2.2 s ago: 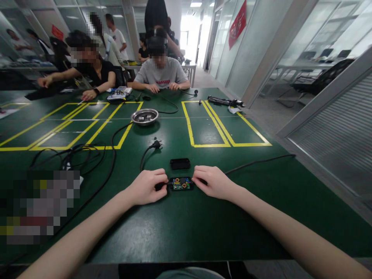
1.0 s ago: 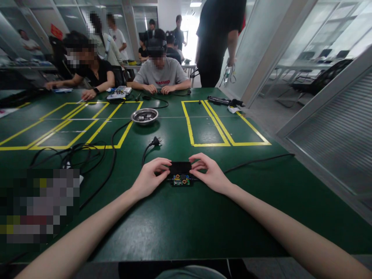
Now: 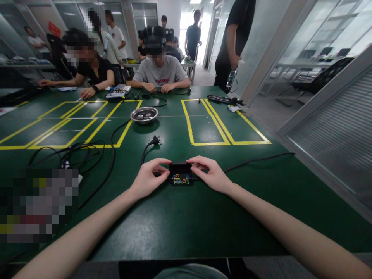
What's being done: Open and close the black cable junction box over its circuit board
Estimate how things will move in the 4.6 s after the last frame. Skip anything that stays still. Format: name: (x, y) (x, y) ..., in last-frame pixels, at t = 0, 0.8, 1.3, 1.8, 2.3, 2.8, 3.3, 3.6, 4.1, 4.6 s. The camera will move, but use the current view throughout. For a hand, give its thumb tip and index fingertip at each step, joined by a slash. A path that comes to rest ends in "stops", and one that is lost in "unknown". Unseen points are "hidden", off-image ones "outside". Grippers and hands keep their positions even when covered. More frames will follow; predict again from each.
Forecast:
black junction box lid: (180, 167) (181, 169) (181, 175) (181, 176) (181, 176) (182, 178) (183, 179) (184, 178) (182, 178) (180, 178)
left hand: (169, 173)/(172, 164) (174, 186)/(175, 166) (173, 187)/(174, 175) (174, 184)/(174, 177) (175, 182)/(178, 175) (179, 184)/(178, 176) (182, 185)/(182, 174) (180, 184)/(182, 173) (180, 184)/(180, 172) (179, 183)/(176, 180)
right hand: (192, 168)/(185, 164) (193, 170)/(185, 167) (193, 180)/(186, 177) (192, 185)/(183, 176) (189, 180)/(179, 174) (183, 185)/(179, 177) (183, 186)/(181, 178) (183, 186)/(180, 176) (186, 184)/(181, 175) (190, 181)/(183, 179)

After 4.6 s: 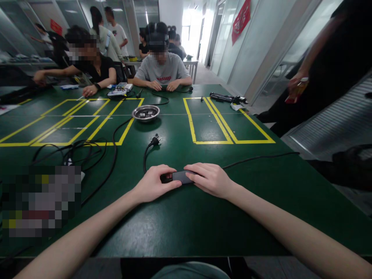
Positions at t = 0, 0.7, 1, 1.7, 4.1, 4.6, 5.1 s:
black junction box lid: (182, 177) (185, 176) (185, 176) (208, 139) hidden hidden hidden
black junction box base: (183, 182) (185, 180) (185, 181) (207, 143) hidden hidden hidden
circuit board with black power cable: (183, 178) (185, 178) (185, 179) (208, 141) hidden hidden hidden
left hand: (181, 182)/(178, 178) (183, 184)/(182, 177) (184, 186)/(183, 176) (176, 177)/(183, 167) (178, 187)/(182, 186) stops
right hand: (192, 180)/(185, 177) (185, 184)/(183, 176) (184, 186)/(182, 175) (211, 147)/(207, 136) unknown

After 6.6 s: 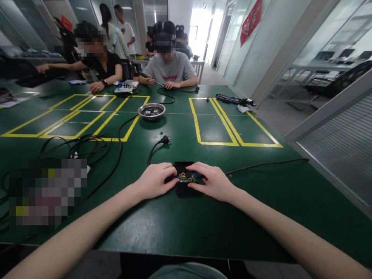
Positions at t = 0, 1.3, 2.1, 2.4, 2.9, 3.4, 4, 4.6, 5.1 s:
black junction box lid: (183, 166) (184, 164) (184, 164) (184, 164) (183, 163) (185, 166) (185, 167) (185, 173) (184, 175)
black junction box base: (187, 191) (187, 186) (185, 184) stops
left hand: (176, 179)/(174, 179) (171, 183)/(169, 185) (171, 179)/(167, 184) (169, 176)/(165, 181) (172, 169)/(174, 166) (173, 168)/(176, 165) (173, 169)/(176, 165) (173, 184)/(176, 172) (176, 184)/(175, 177)
right hand: (190, 184)/(185, 172) (198, 174)/(202, 182) (196, 169)/(206, 180) (194, 168)/(202, 178) (194, 166)/(192, 162) (194, 170)/(191, 167) (194, 171)/(189, 165) (195, 177)/(191, 173) (195, 186)/(186, 176)

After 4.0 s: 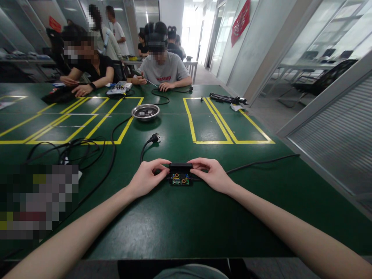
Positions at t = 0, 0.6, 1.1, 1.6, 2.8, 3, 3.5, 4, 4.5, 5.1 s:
black junction box lid: (181, 167) (180, 174) (180, 176) (183, 180) (184, 182) (184, 182) (184, 183) (182, 180) (181, 179) (184, 179)
left hand: (169, 170)/(172, 166) (169, 185)/(172, 173) (172, 185)/(171, 178) (178, 188)/(180, 178) (184, 191)/(178, 181) (184, 191)/(180, 181) (183, 190)/(182, 179) (183, 191)/(181, 173) (180, 182)/(179, 177) (182, 188)/(179, 180)
right hand: (190, 171)/(185, 166) (191, 177)/(187, 173) (192, 186)/(182, 176) (190, 191)/(179, 179) (183, 191)/(181, 180) (184, 190)/(184, 182) (187, 190)/(186, 182) (191, 188)/(184, 177) (189, 189)/(183, 180) (185, 188)/(184, 179)

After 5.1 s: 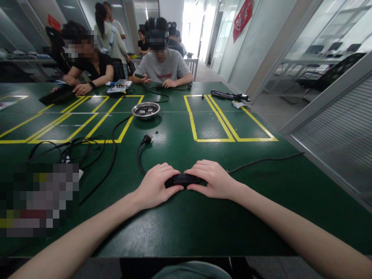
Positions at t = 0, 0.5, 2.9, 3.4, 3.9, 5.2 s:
black junction box lid: (185, 177) (182, 177) (255, 137) (246, 137) (238, 138) (178, 171)
black junction box base: (185, 182) (182, 184) (263, 140) (257, 140) (250, 141) (184, 203)
circuit board with black power cable: (185, 180) (182, 180) (263, 136) (257, 137) (251, 137) (182, 184)
left hand: (183, 186)/(180, 179) (184, 186)/(181, 178) (180, 188)/(187, 182) (181, 189)/(186, 183) (180, 189)/(186, 184) (168, 188)/(167, 189)
right hand: (186, 186)/(185, 177) (188, 190)/(174, 179) (260, 135)/(271, 131) unknown

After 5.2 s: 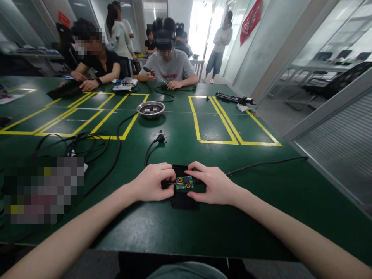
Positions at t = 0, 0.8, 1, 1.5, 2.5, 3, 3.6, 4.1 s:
black junction box lid: (181, 170) (180, 164) (179, 165) (179, 163) stops
black junction box base: (185, 201) (183, 191) (183, 191) (185, 188) (183, 181) stops
circuit board with black power cable: (184, 184) (182, 177) (182, 177) (181, 172) (183, 177) stops
left hand: (170, 186)/(169, 187) (170, 179)/(169, 178) (171, 179)/(171, 179) (170, 172)/(169, 173) (170, 178)/(170, 178) (166, 180)/(171, 178) (170, 177)/(169, 180) (169, 176)/(168, 181)
right hand: (188, 195)/(183, 175) (189, 185)/(182, 172) (189, 183)/(180, 172) (196, 166)/(194, 169) (199, 171)/(209, 180) (199, 173)/(207, 182) (194, 170)/(203, 179) (194, 170)/(199, 176)

